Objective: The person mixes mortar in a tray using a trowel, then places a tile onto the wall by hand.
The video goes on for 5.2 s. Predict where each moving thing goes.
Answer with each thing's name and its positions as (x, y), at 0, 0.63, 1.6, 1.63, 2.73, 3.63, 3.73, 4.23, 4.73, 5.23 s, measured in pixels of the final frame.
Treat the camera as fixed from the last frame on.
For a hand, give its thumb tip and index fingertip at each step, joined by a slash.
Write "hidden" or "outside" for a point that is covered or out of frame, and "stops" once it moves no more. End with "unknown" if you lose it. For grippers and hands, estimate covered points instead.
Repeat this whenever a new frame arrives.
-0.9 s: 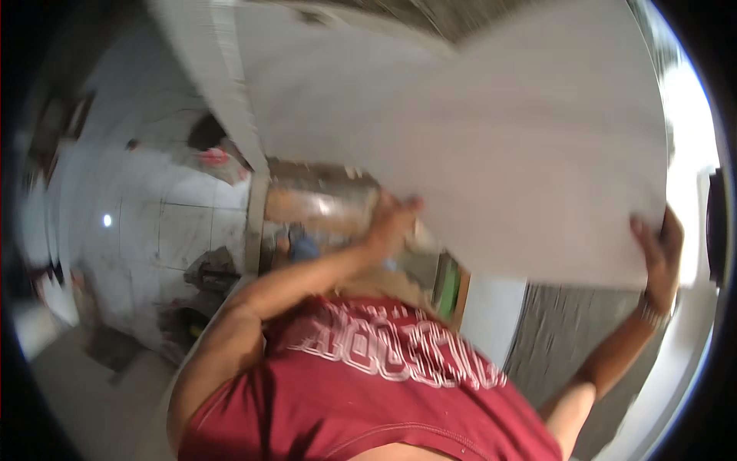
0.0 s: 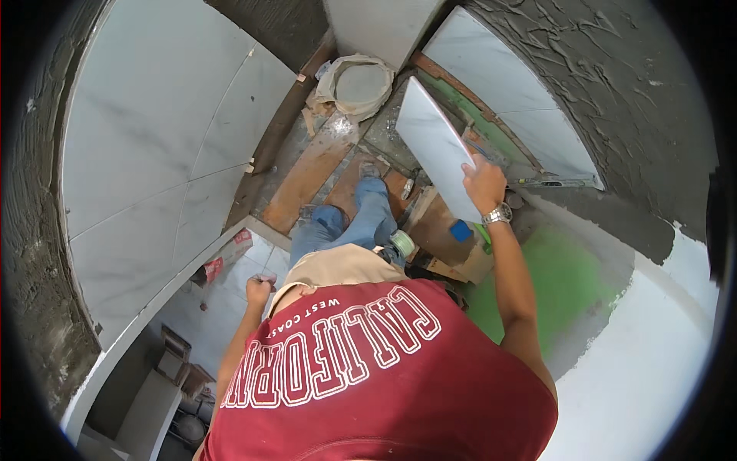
large white marble-look tile: (438, 148) (405, 119) (295, 150) (295, 150) (293, 139) (291, 128) (299, 120) (287, 133) (287, 133) hidden
left hand: (274, 275)/(273, 282) (310, 273)/(308, 273) (295, 163)/(292, 164) (295, 160)/(292, 161) (285, 148)/(284, 146) (280, 128)/(277, 123) (289, 122)/(287, 118) (337, 229)/(328, 231) (317, 248)/(325, 245) (299, 255)/(312, 251)
right hand: (463, 167)/(471, 164) (444, 134)/(444, 125) (391, 234)/(389, 226) (392, 236)/(391, 227) (394, 238)/(392, 230) (396, 236)/(395, 229) (402, 233)/(401, 226) (387, 195)/(388, 179) (323, 147)/(321, 141) (267, 213)/(266, 202)

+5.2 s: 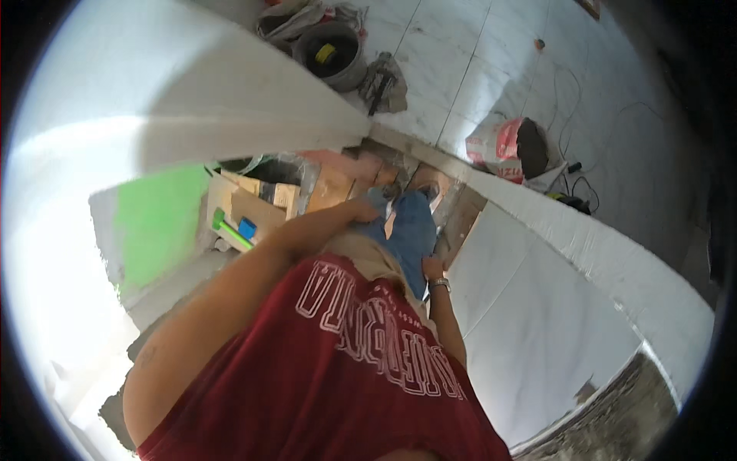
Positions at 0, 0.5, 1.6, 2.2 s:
left hand: (378, 218)/(369, 211) (378, 122)/(375, 123) (396, 101)/(394, 104) (537, 29)/(534, 31)
right hand: (419, 252)/(423, 255) (438, 212)/(451, 219) (457, 148)/(472, 153) (561, 52)/(557, 51)

